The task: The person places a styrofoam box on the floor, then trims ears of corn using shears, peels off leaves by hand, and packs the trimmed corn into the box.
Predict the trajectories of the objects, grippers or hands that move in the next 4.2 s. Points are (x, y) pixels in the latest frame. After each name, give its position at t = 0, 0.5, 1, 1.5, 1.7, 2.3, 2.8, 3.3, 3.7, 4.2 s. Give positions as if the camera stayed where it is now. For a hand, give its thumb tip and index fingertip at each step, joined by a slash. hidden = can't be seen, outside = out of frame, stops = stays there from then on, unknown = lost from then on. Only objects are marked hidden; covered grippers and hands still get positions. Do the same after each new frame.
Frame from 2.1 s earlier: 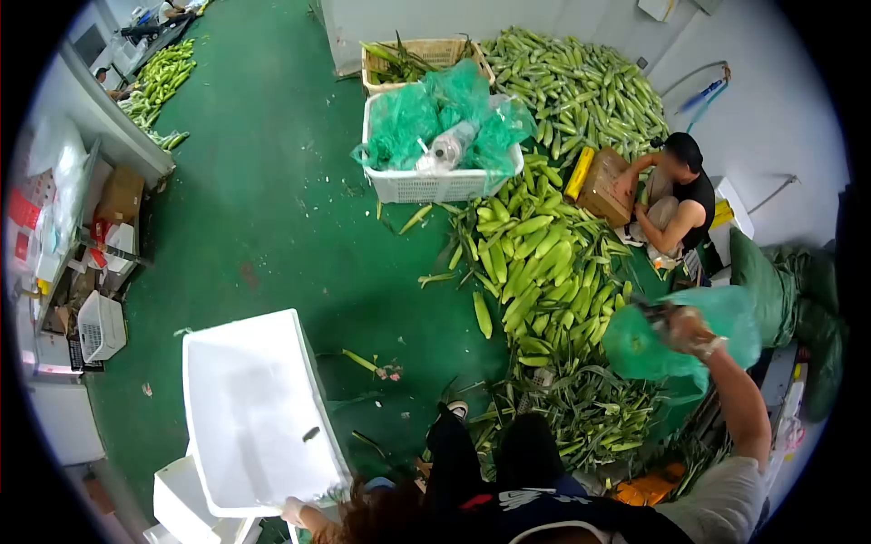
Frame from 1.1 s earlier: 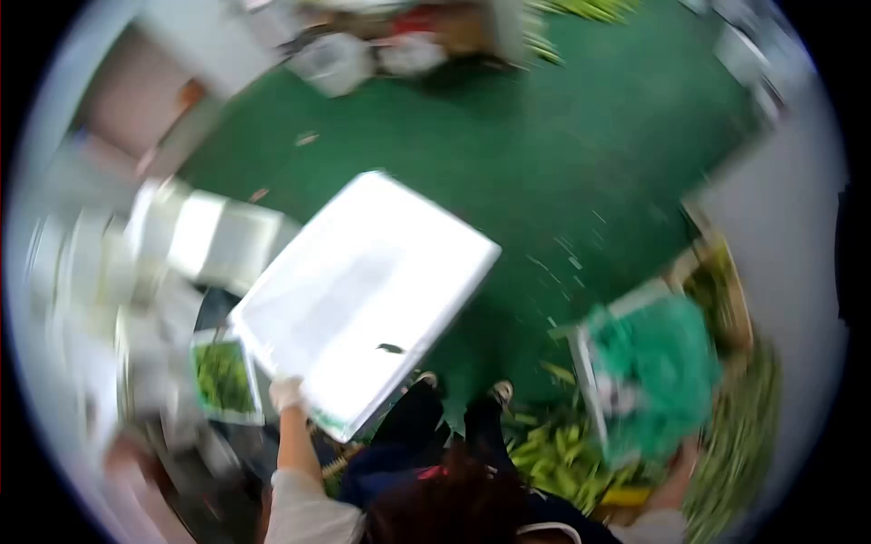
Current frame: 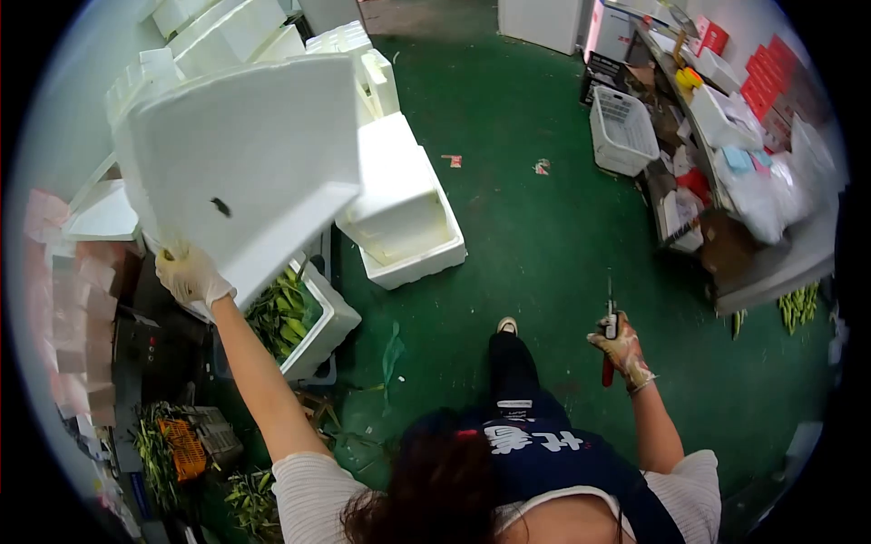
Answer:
empty white styrofoam box: (242, 177) (308, 167) (343, 172) (352, 172) (359, 192) (369, 204) (379, 188) stops
red-handled shears: (610, 330) (419, 123) (429, 133) (448, 167) (445, 195) (511, 199) (447, 144) (331, 297) (341, 284) (357, 310)
styrofoam box of corn with green liner: (297, 320) (297, 320) (297, 320) (297, 320) (297, 320) (297, 320) (297, 320) (297, 320) (297, 320) (270, 308)
left hand: (188, 247)/(172, 252) (319, 212)/(301, 208) (276, 215)/(255, 216) (348, 112)/(337, 103) (358, 130)/(346, 125) (377, 187)/(366, 176) (376, 217)/(364, 218) (356, 425)/(361, 425) (294, 380)/(290, 391) (280, 376)/(277, 376)
right hand: (593, 337)/(607, 325) (413, 99)/(410, 116) (425, 129)/(418, 139) (444, 159)/(439, 166) (440, 183)/(438, 201) (500, 206)/(501, 208) (442, 160)/(443, 150) (332, 310)/(333, 299) (341, 286)/(343, 285) (355, 311)/(357, 303)

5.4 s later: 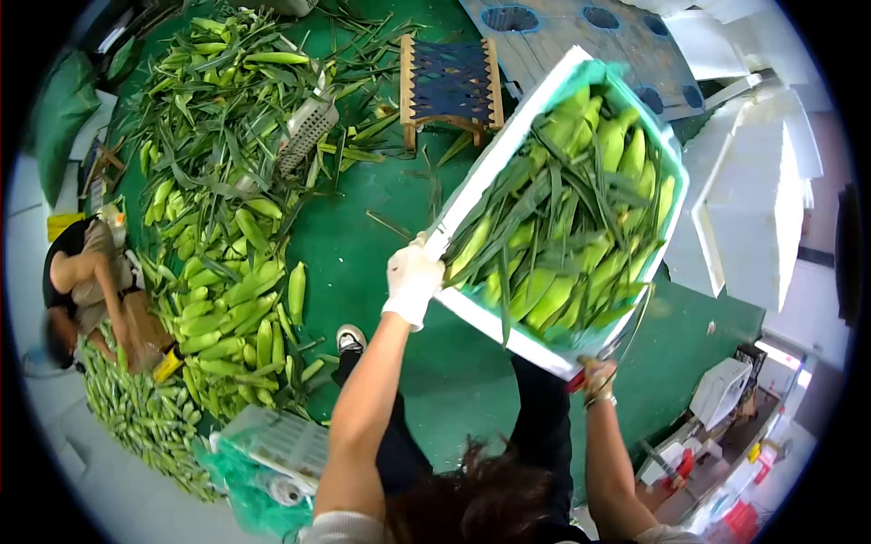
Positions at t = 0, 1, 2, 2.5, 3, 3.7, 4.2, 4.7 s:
red-handled shears: (593, 364) (589, 293) (531, 378) (523, 67) (390, 100) (343, 98) (206, 94) (191, 83)
styrofoam box of corn with green liner: (558, 218) (408, 287) (408, 287) (374, 292) (327, 296) (354, 297) stops
wooden folding stool with blue webbing: (450, 87) (450, 87) (450, 87) (450, 87) (432, 108) (406, 107) stops
left hand: (437, 260)/(427, 236) (383, 417)/(386, 417) (337, 400)/(323, 413) (490, 328)/(477, 338) (384, 292)/(384, 294) (358, 234)/(349, 251) (355, 231)/(344, 247) (334, 220)/(328, 235)
right hand: (582, 359)/(585, 358) (570, 300)/(586, 281) (519, 382)/(519, 388) (523, 77)/(516, 66) (387, 104)/(386, 102) (342, 88)/(346, 86) (207, 84)/(197, 83) (199, 80)/(188, 75)

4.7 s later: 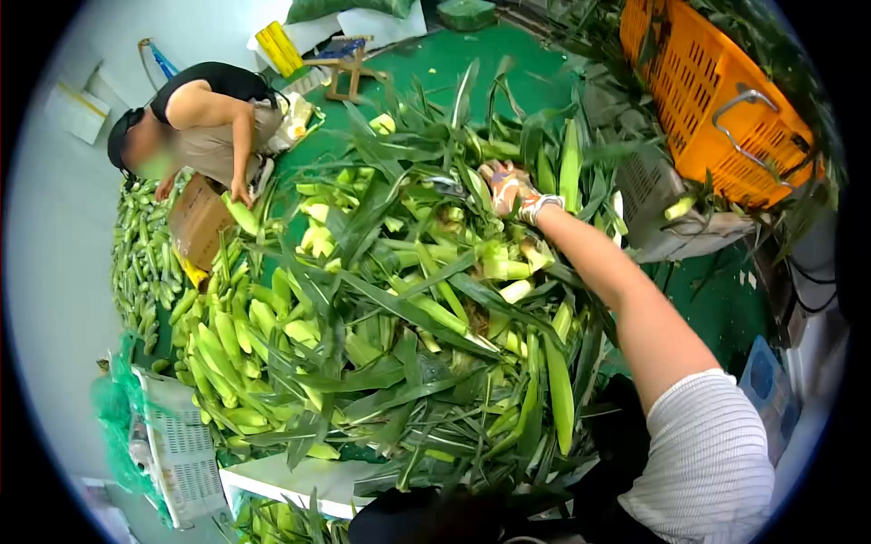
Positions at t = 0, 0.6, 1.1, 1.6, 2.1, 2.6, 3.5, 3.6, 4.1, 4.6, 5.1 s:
red-handled shears: (470, 190) (472, 188) (545, 495) (489, 449) (484, 442) (492, 441) (499, 398) (499, 359) (460, 446) (527, 446) (546, 451)
ear of corn in green husk: hidden outside hidden (381, 535) (341, 385) (384, 395) (382, 446) (368, 431) (399, 498) (436, 495) outside
left hand: outside/(358, 538) outside unknown
right hand: (480, 203)/(480, 172) (440, 246)/(478, 176) (499, 522)/(515, 465) (468, 491)/(468, 452) (474, 455)/(493, 405) (477, 459)/(500, 398) (472, 434)/(490, 381) (473, 388)/(491, 349) (435, 491)/(452, 422) (510, 486)/(514, 422) (529, 496)/(533, 468)

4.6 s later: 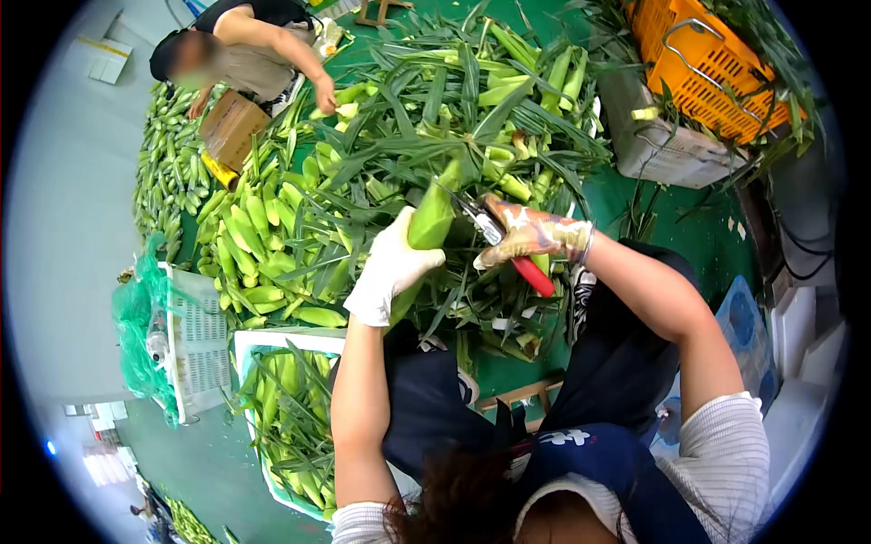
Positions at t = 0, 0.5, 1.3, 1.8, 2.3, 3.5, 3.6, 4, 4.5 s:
red-handled shears: (498, 238) (511, 237) (467, 193) (499, 182) (507, 142) (473, 267) (473, 253) (459, 217) (467, 228)
ear of corn in green husk: (423, 238) (422, 252) (369, 245) (273, 215) (232, 276) hidden hidden hidden hidden
ear of corn in green husk: hidden hidden hidden hidden hidden (252, 163) (328, 145) (372, 182) (349, 190)
left hand: (438, 253)/(421, 221) (426, 264)/(442, 230) (391, 217)/(409, 214) (255, 216)/(260, 207) (239, 366)/(242, 362) (170, 174)/(209, 135) (228, 147)/(266, 126) (303, 191)/(327, 174) (284, 189)/(303, 185)
right hand: (483, 268)/(490, 223) (497, 272)/(503, 259) (439, 217)/(444, 174) (481, 198)/(489, 171) (494, 142)/(504, 115) (467, 289)/(477, 230) (462, 270)/(479, 213) (456, 223)/(469, 167) (457, 252)/(461, 226)

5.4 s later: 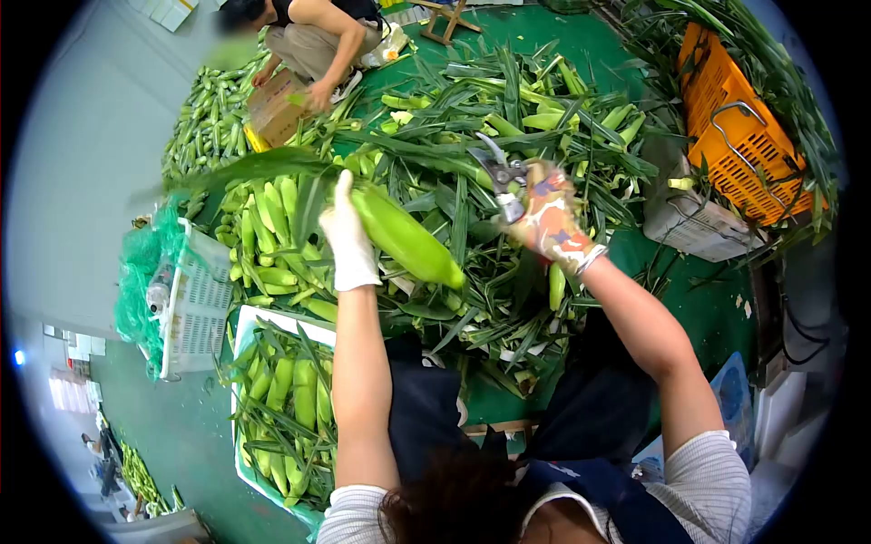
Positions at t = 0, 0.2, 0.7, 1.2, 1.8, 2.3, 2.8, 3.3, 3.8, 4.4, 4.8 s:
red-handled shears: (508, 200) (470, 192) (543, 164) (520, 270) (539, 238) (543, 262) (533, 258) (534, 234) (497, 292) (502, 267) (527, 241)
ear of corn in green husk: (401, 235) (464, 258) (403, 249) (456, 229) (457, 233) (476, 273) (302, 193) (307, 167) (307, 167) hidden hidden
ear of corn in green husk: hidden hidden hidden hidden hidden hidden hidden (276, 377) (263, 388) (392, 213) (431, 196)
left hand: (344, 169)/(362, 188) (417, 170)/(434, 201) (344, 171)/(369, 184) (471, 221)/(453, 207) (463, 254)/(454, 222) (457, 233)/(495, 254) (277, 192)/(283, 189) (264, 364)/(259, 362) (274, 416)/(248, 404) (344, 263)/(335, 222) (378, 223)/(383, 183)
right hand: (501, 202)/(527, 176) (452, 213)/(478, 187) (526, 171)/(553, 146) (500, 285)/(514, 251) (526, 260)/(531, 257) (525, 283)/(518, 271) (513, 279)/(527, 244) (519, 254)/(525, 222) (482, 312)/(484, 264) (481, 295)/(503, 254) (519, 264)/(527, 248)

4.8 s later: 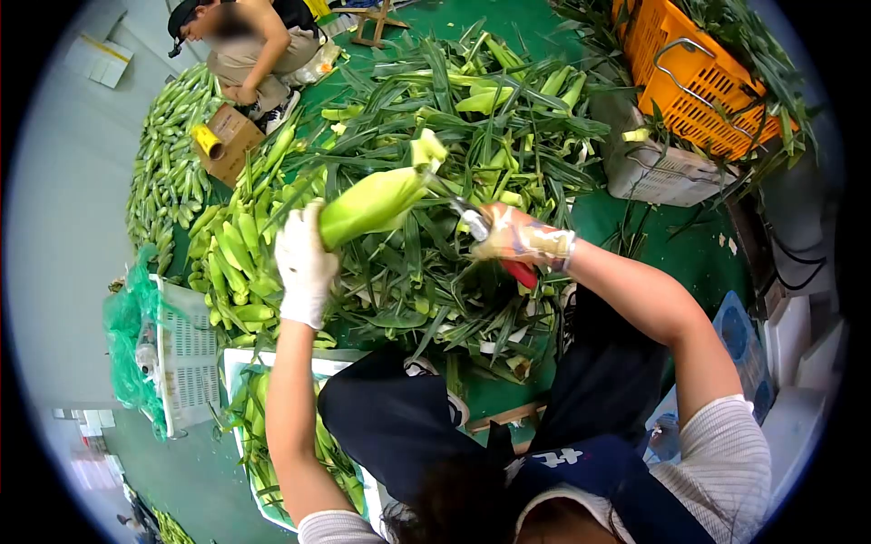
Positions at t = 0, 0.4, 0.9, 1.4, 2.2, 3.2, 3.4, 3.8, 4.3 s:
red-handled shears: (479, 228) (493, 193) (481, 226) (459, 245) (490, 243) (463, 183) (407, 110) (309, 149) (444, 271)
ear of corn in green husk: (370, 204) (427, 189) (402, 206) (377, 225) (382, 251) (402, 188) (353, 125) (287, 181) hidden
peeled green husk leaf: hidden hidden (426, 261) (417, 284) (401, 293) (397, 248) (421, 243) hidden hidden
left hand: (325, 243)/(319, 202) (370, 174)/(363, 130) (378, 182)/(374, 178) (400, 216)/(382, 194) (381, 225)/(388, 206) (355, 167)/(360, 170) (389, 220)/(390, 227) (295, 279)/(292, 281) (313, 421)/(286, 418)
right hand: (475, 254)/(481, 236) (469, 223)/(476, 193) (470, 236)/(487, 198) (444, 269)/(454, 218) (470, 273)/(480, 249) (433, 199)/(447, 181) (380, 125)/(388, 128) (289, 147)/(299, 149) (437, 274)/(436, 229)

